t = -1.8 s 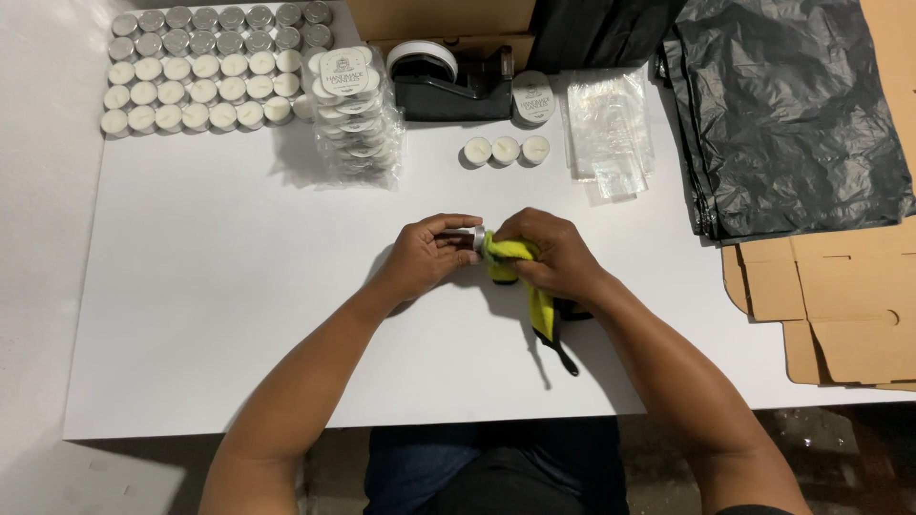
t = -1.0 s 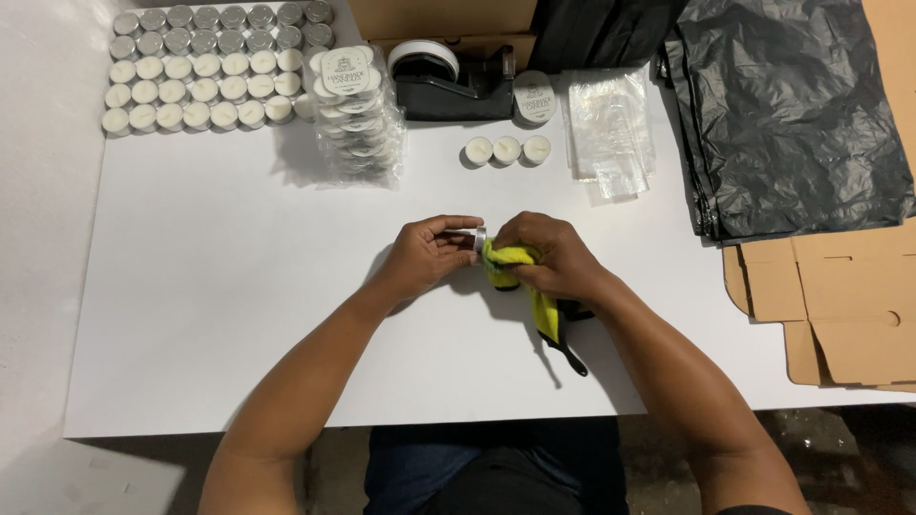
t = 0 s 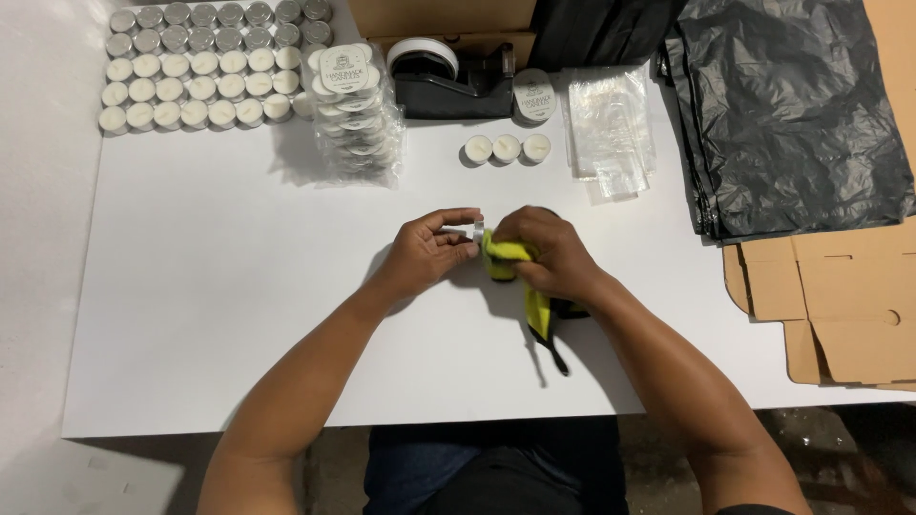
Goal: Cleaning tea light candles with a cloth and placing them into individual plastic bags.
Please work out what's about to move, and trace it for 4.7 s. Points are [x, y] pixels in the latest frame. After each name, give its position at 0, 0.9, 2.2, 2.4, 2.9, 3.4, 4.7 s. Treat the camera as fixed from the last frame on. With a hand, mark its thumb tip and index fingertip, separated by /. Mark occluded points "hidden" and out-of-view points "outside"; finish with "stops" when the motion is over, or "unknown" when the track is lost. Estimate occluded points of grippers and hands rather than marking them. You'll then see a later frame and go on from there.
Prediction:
right hand: [502, 258]/[496, 243] [508, 266]/[496, 251] [507, 258]/[500, 246] [515, 244]/[504, 226] [512, 252]/[500, 237] [514, 261]/[497, 246] [507, 263]/[496, 249]

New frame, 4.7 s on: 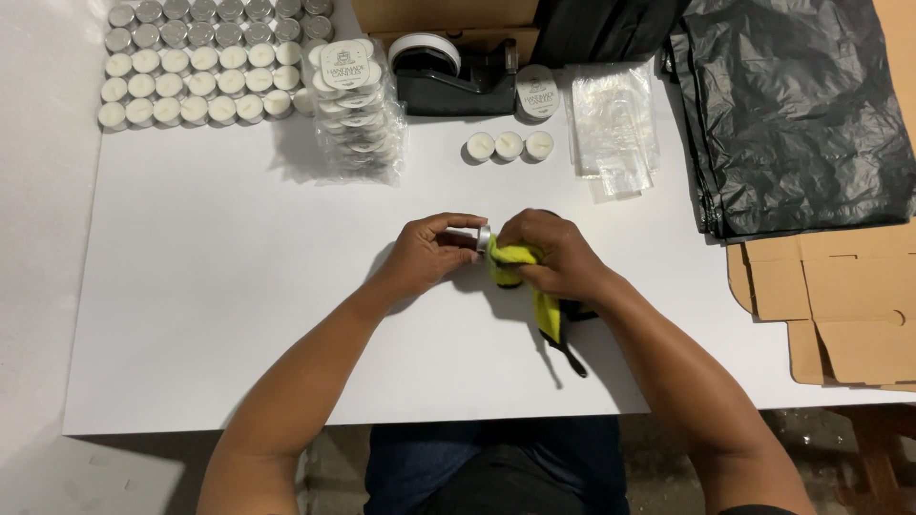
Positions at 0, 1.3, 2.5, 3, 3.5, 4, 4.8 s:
right hand: [509, 261]/[498, 247] [516, 244]/[504, 226] [513, 244]/[503, 228] [516, 248]/[503, 232] [507, 268]/[498, 251] [513, 254]/[500, 234] [511, 263]/[501, 251]

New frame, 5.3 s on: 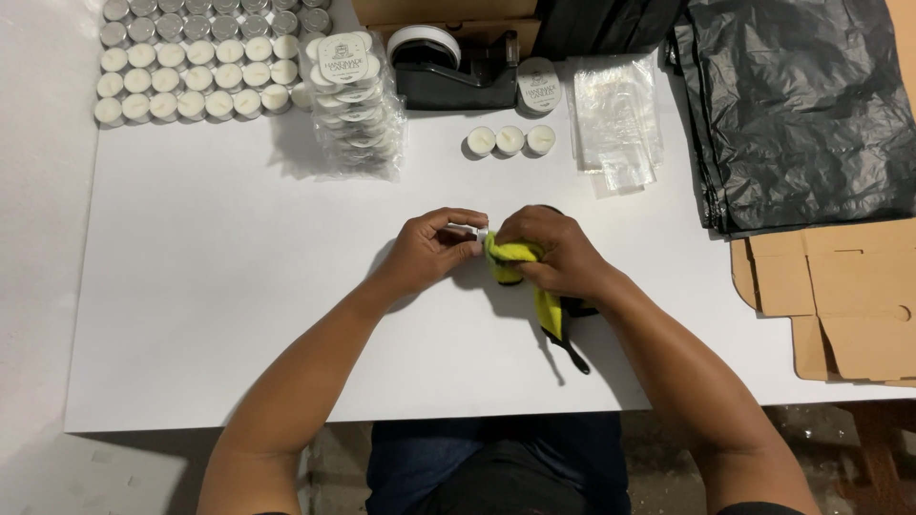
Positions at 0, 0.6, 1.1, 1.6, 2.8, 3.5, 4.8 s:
right hand: [510, 260]/[496, 244] [513, 255]/[498, 239] [513, 251]/[500, 232] [514, 245]/[507, 229] [514, 246]/[503, 230] [510, 264]/[500, 248] [518, 249]/[501, 233]

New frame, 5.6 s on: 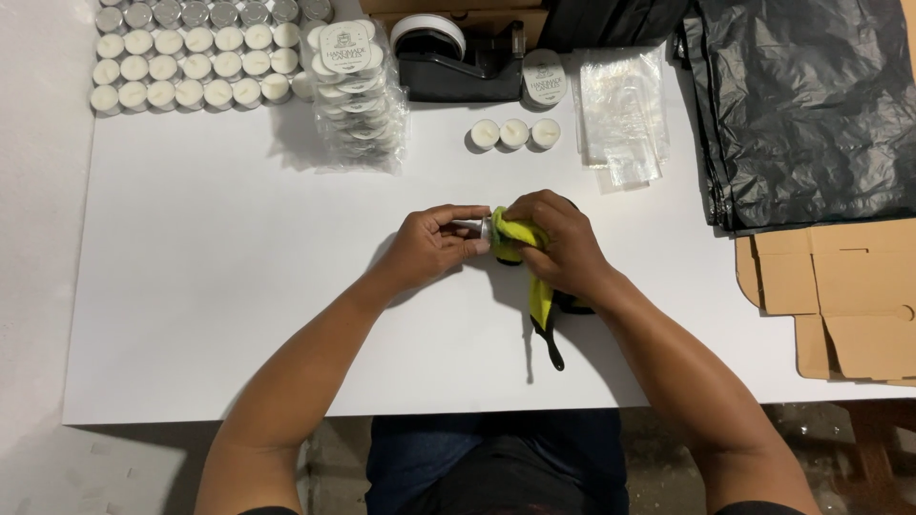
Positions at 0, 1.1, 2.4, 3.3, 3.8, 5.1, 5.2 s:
left hand: [486, 251]/[486, 214] [487, 257]/[490, 219] [487, 263]/[488, 216] [490, 265]/[489, 220] [489, 271]/[492, 231] [486, 261]/[482, 208] [486, 263]/[487, 219]
right hand: [518, 238]/[507, 219] [517, 243]/[497, 222] [521, 257]/[495, 242] [518, 255]/[500, 242] [523, 241]/[503, 227] [519, 246]/[502, 232] [522, 235]/[502, 220]

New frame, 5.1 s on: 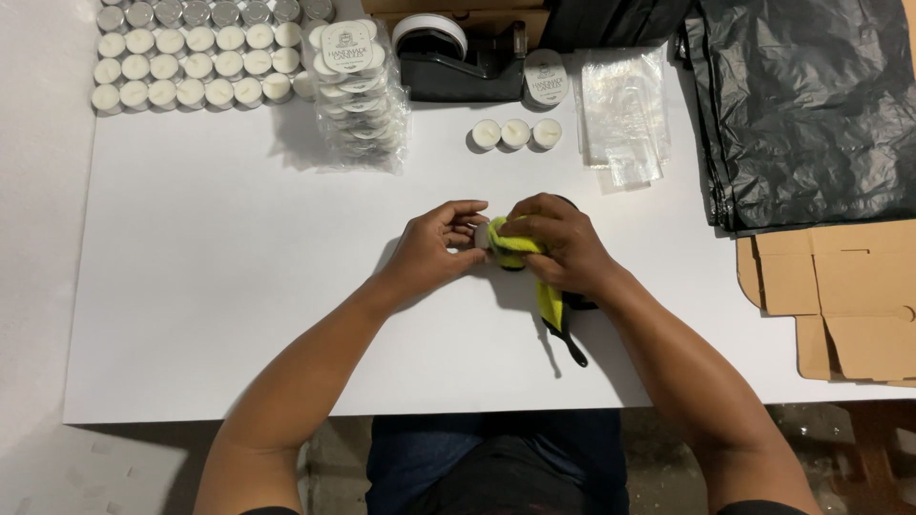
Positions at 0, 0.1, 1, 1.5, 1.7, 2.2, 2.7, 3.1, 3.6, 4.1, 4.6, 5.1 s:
yellow cloth with black trim: [541, 273] [540, 265] [543, 276] [542, 264] [546, 273] [549, 280] [539, 265] [547, 278] [542, 266] [544, 265] [573, 276] [718, 274]
white tea light candle: [484, 237] [485, 236] [484, 235] [486, 237] [485, 235] [488, 235] [487, 234] [487, 238] [486, 234] [486, 231] [474, 213] [451, 150]
left hand: [487, 261]/[483, 207] [487, 262]/[488, 219] [482, 259]/[487, 222] [483, 260]/[490, 222] [486, 255]/[490, 219] [483, 255]/[486, 221] [488, 259]/[484, 209] [487, 260]/[488, 224] [487, 265]/[489, 220] [487, 256]/[489, 220] [483, 231]/[481, 193] [450, 165]/[449, 133]
right hand: [520, 246]/[503, 232] [523, 235]/[503, 220] [514, 248]/[499, 237] [517, 236]/[511, 212] [519, 249]/[508, 231] [513, 253]/[500, 236] [517, 239]/[507, 217] [516, 251]/[502, 239] [516, 240]/[503, 223] [521, 234]/[508, 220] [543, 240]/[525, 225] [670, 236]/[659, 208]

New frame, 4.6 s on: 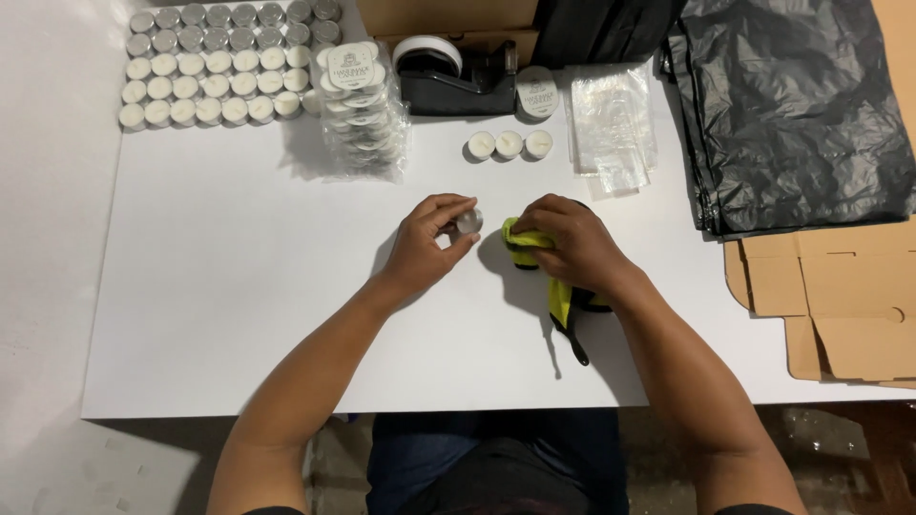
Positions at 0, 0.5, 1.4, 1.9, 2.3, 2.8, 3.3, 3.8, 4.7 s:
yellow cloth with black trim: [551, 270] [689, 270] [674, 244] stops
white tea light candle: [468, 220] [447, 162] [442, 151] stops
white tea light candle: [538, 143] [538, 143] [538, 143] [538, 143] [538, 143] [538, 143] [538, 143] [538, 143] [513, 216]
small clear plastic bag: [615, 147] [615, 147] [601, 183] [640, 148] [490, 253] [470, 259] [429, 253] [441, 254] [435, 244]
small clear plastic bag: hidden hidden [601, 183] [637, 148] [494, 240] [490, 237] [648, 112] [611, 110] [611, 110]
left hand: [477, 237]/[475, 201] [446, 176]/[445, 147] [443, 218]/[436, 192] [443, 216]/[438, 194] [449, 225]/[445, 199] [467, 244]/[467, 237] [402, 231]/[413, 220] [430, 228]/[428, 225] [437, 224]/[431, 212]
right hand: [534, 246]/[516, 231] [657, 241]/[645, 215] [616, 199]/[620, 194] [705, 152]/[700, 146] [556, 244]/[539, 248] [540, 243]/[519, 235] [704, 132]/[692, 118] [600, 170]/[591, 148] [513, 236]/[501, 202]

